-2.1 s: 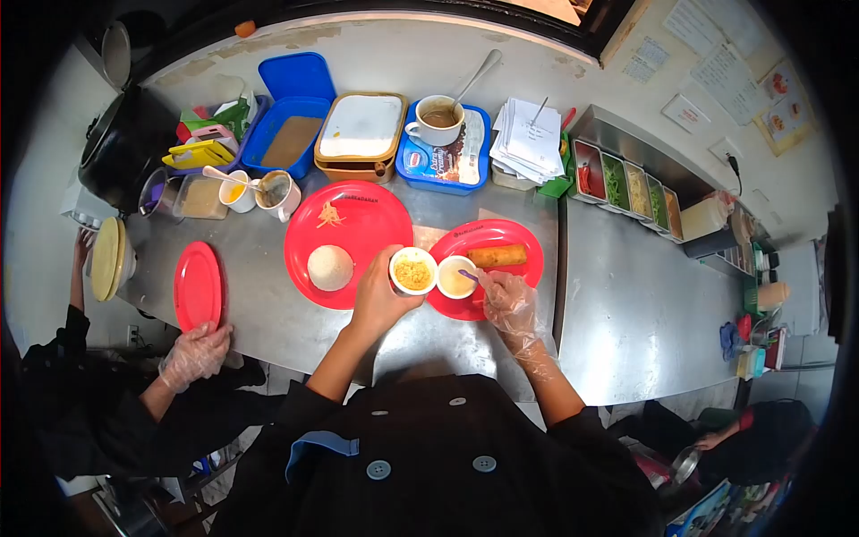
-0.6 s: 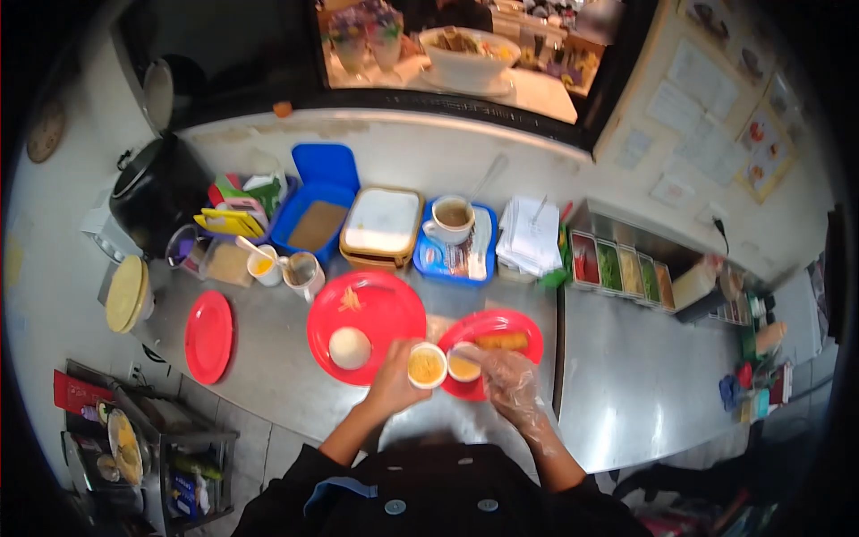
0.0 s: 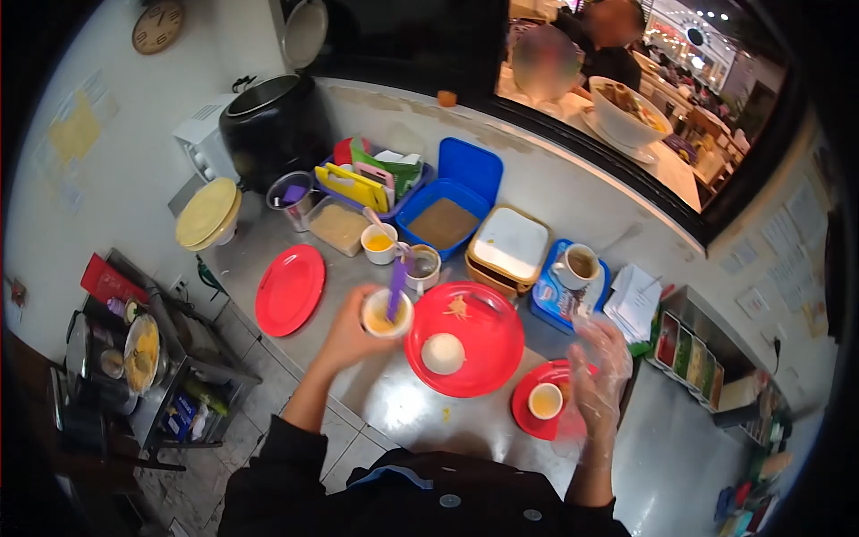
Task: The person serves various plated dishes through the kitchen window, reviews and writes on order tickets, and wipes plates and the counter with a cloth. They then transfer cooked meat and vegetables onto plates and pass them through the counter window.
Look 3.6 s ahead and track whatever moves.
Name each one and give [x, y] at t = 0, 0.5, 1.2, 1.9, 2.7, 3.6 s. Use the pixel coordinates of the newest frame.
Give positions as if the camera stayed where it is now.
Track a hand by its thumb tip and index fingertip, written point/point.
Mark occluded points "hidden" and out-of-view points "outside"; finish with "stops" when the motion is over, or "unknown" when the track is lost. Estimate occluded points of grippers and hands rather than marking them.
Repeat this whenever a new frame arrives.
small white cup of yellow garnish: [387, 314] [331, 210] stops
purple plastic spoon: [397, 287] [324, 197] stops
red oval plate with spring roll and sauce cup: [553, 399] [553, 399] [561, 403] [679, 286] [695, 132] [686, 159]
left hand: [400, 341]/[384, 292] [344, 222]/[324, 201] [514, 406]/[514, 387] [633, 217]/[635, 216] [460, 256]/[461, 243] [445, 246]/[443, 234]
right hand: [577, 351]/[585, 328] [613, 419]/[620, 405] [609, 411]/[608, 400] [731, 337]/[721, 323] [707, 151]/[710, 157] [680, 180]/[693, 186]

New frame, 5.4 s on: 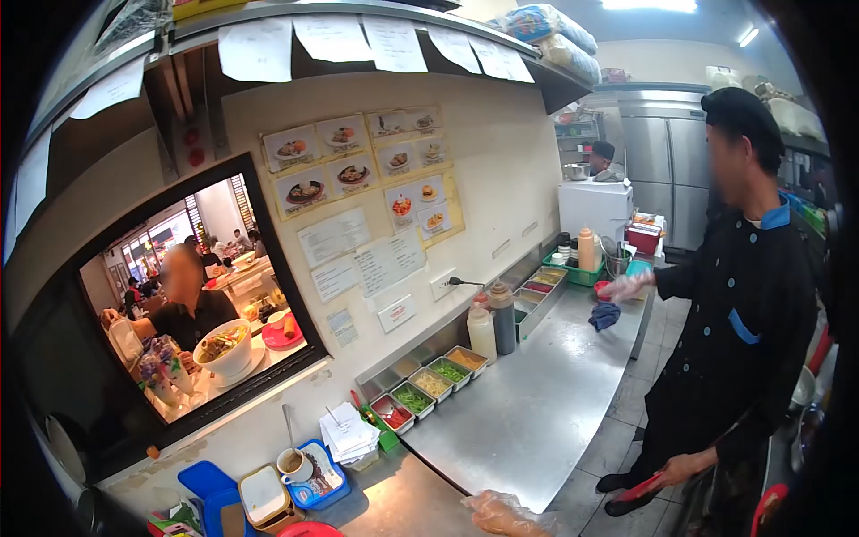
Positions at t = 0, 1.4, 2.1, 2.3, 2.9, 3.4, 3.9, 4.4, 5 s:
red oval plate of grilled chicken: hidden hidden hidden hidden hidden hidden outside [275, 498] [209, 436]

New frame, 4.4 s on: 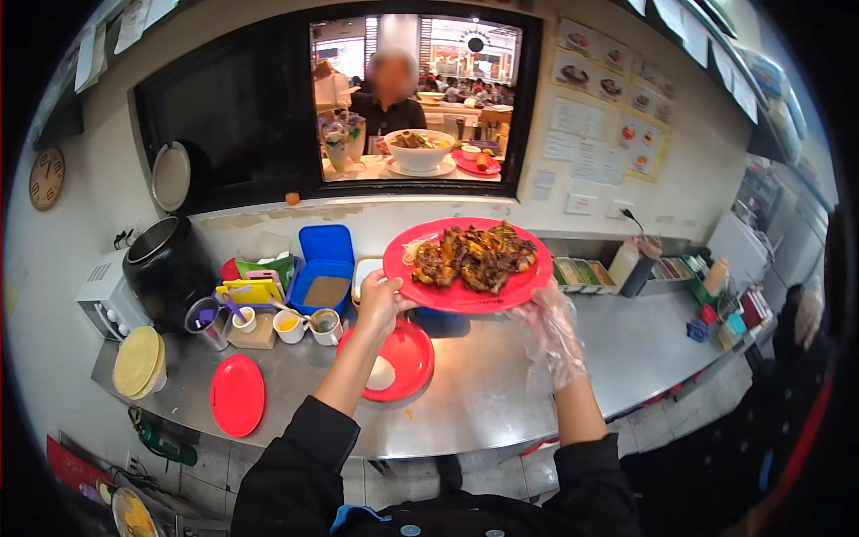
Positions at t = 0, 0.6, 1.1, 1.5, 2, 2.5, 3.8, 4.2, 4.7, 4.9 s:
red oval plate of grilled chicken: [467, 264] [397, 198] [383, 183] [418, 186] [466, 180] stops
left hand: [399, 277]/[399, 269] [355, 216]/[355, 205] [383, 202]/[361, 201] [398, 208]/[385, 198] [447, 194]/[438, 186] [452, 187]/[449, 181] [483, 412]/[490, 404] [470, 414]/[472, 405] [519, 468]/[530, 463] [541, 486]/[552, 485]
right hand: [536, 287]/[532, 265] [451, 182]/[442, 179] [471, 264]/[460, 264] [507, 316]/[499, 317] [504, 333]/[499, 332] [496, 344]/[493, 343] [586, 388]/[598, 384] [586, 391]/[591, 385] [597, 410]/[606, 410] [577, 441]/[583, 437]

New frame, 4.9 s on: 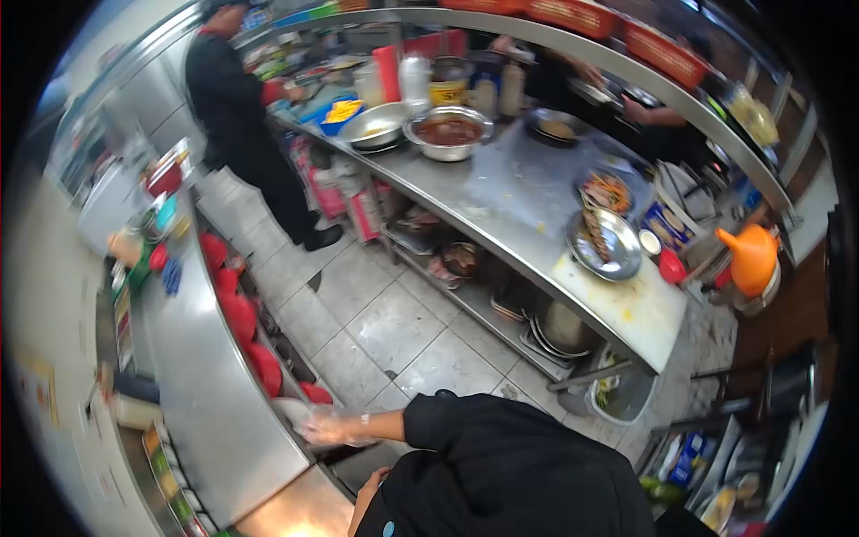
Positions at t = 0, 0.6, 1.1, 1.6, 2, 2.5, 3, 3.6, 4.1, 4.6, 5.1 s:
red oval plate with black lettering: hidden hidden hidden hidden hidden hidden hidden [101, 225] [121, 186] [81, 232] [137, 227]
grey wiping cloth: hidden hidden hidden hidden hidden hidden hidden [108, 248] [102, 233] [125, 247] [105, 259]
left hand: [390, 478]/[382, 462] [426, 361]/[426, 356] [386, 307]/[385, 309] [342, 380]/[347, 381] [341, 417]/[338, 413] [333, 422]/[333, 419] unknown
right hand: [319, 428]/[312, 421] [541, 252]/[542, 260] [431, 241]/[432, 237] [397, 267]/[396, 267] [350, 238]/[344, 240] [228, 218]/[227, 219] unknown

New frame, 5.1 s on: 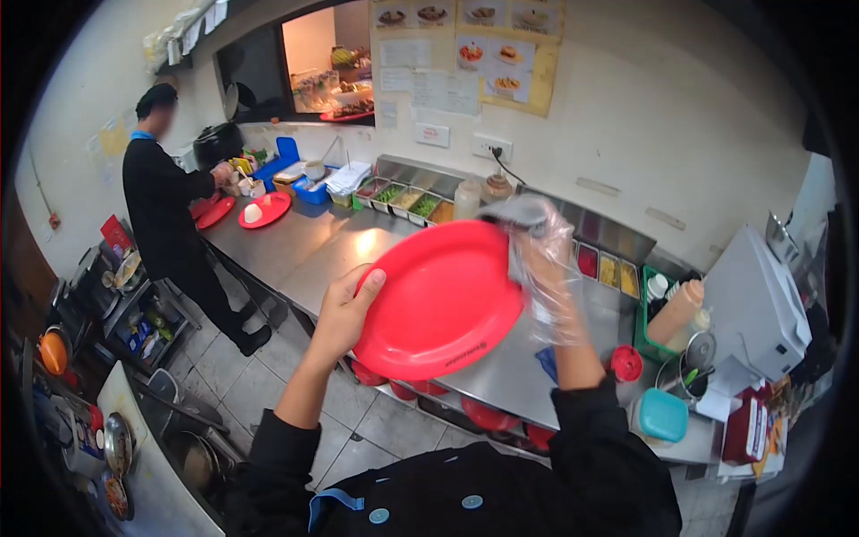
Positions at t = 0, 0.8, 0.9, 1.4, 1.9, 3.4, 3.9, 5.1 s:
red oval plate with black lettering: [438, 299] [342, 275] [314, 271] [237, 297] [283, 245] [289, 245] [293, 242] [300, 223]
grey wiping cloth: [526, 231] [380, 330] [360, 344] [408, 278] stops
white paper order ticket: hidden hidden hidden hidden hidden [348, 70] [313, 1] [361, 247]
left hand: [383, 274]/[399, 277] [309, 306]/[314, 303] [279, 292]/[289, 289] [214, 323]/[216, 314] [253, 248]/[262, 246] [270, 242]/[278, 242] [269, 243]/[277, 242] [275, 221]/[282, 222]
right hand: [499, 233]/[507, 210] [384, 282]/[397, 288] [353, 301]/[374, 306] [389, 215]/[398, 206] [337, 154]/[342, 157] [362, 60]/[355, 54] outside [403, 186]/[407, 188]

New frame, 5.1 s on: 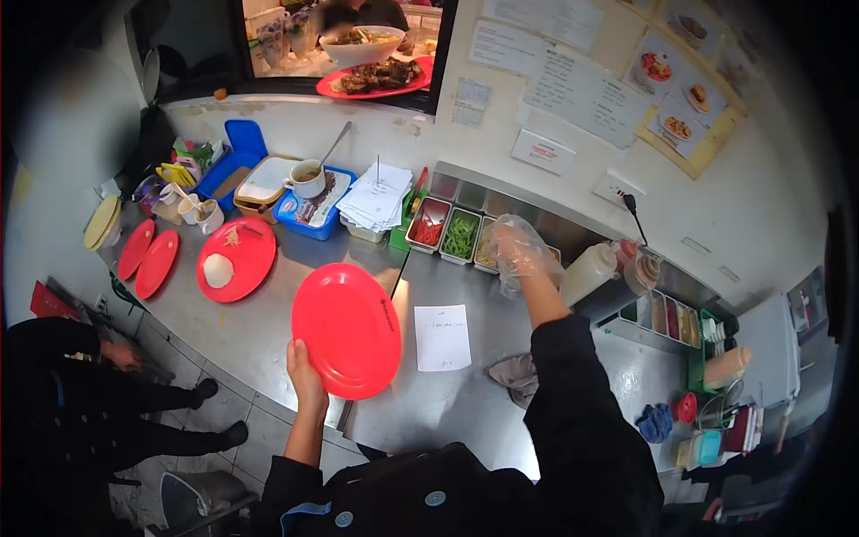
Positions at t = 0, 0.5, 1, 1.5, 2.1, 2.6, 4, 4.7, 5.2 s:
red oval plate with black lettering: [346, 330] [371, 300] [210, 334] [181, 359] [184, 350] [353, 340] [426, 360] [300, 10] outside
pinch of shredded pickled vegetables: hidden hidden hidden hidden [510, 211] [420, 196] [416, 291] hidden hidden
left hand: [297, 339]/[307, 330] [320, 306]/[334, 301] [225, 358]/[208, 362] [194, 384]/[182, 389] [196, 382]/[177, 380] [302, 367]/[299, 333] [356, 370]/[358, 324] [263, 10]/[272, 9] [291, 2]/[292, 1]
right hand: [491, 229]/[493, 229] [491, 235]/[492, 231] [502, 233]/[503, 226] [505, 221]/[506, 217] [512, 204]/[516, 202] [438, 199]/[432, 188] [459, 305]/[443, 257] [483, 362]/[490, 355] [453, 356]/[484, 344]

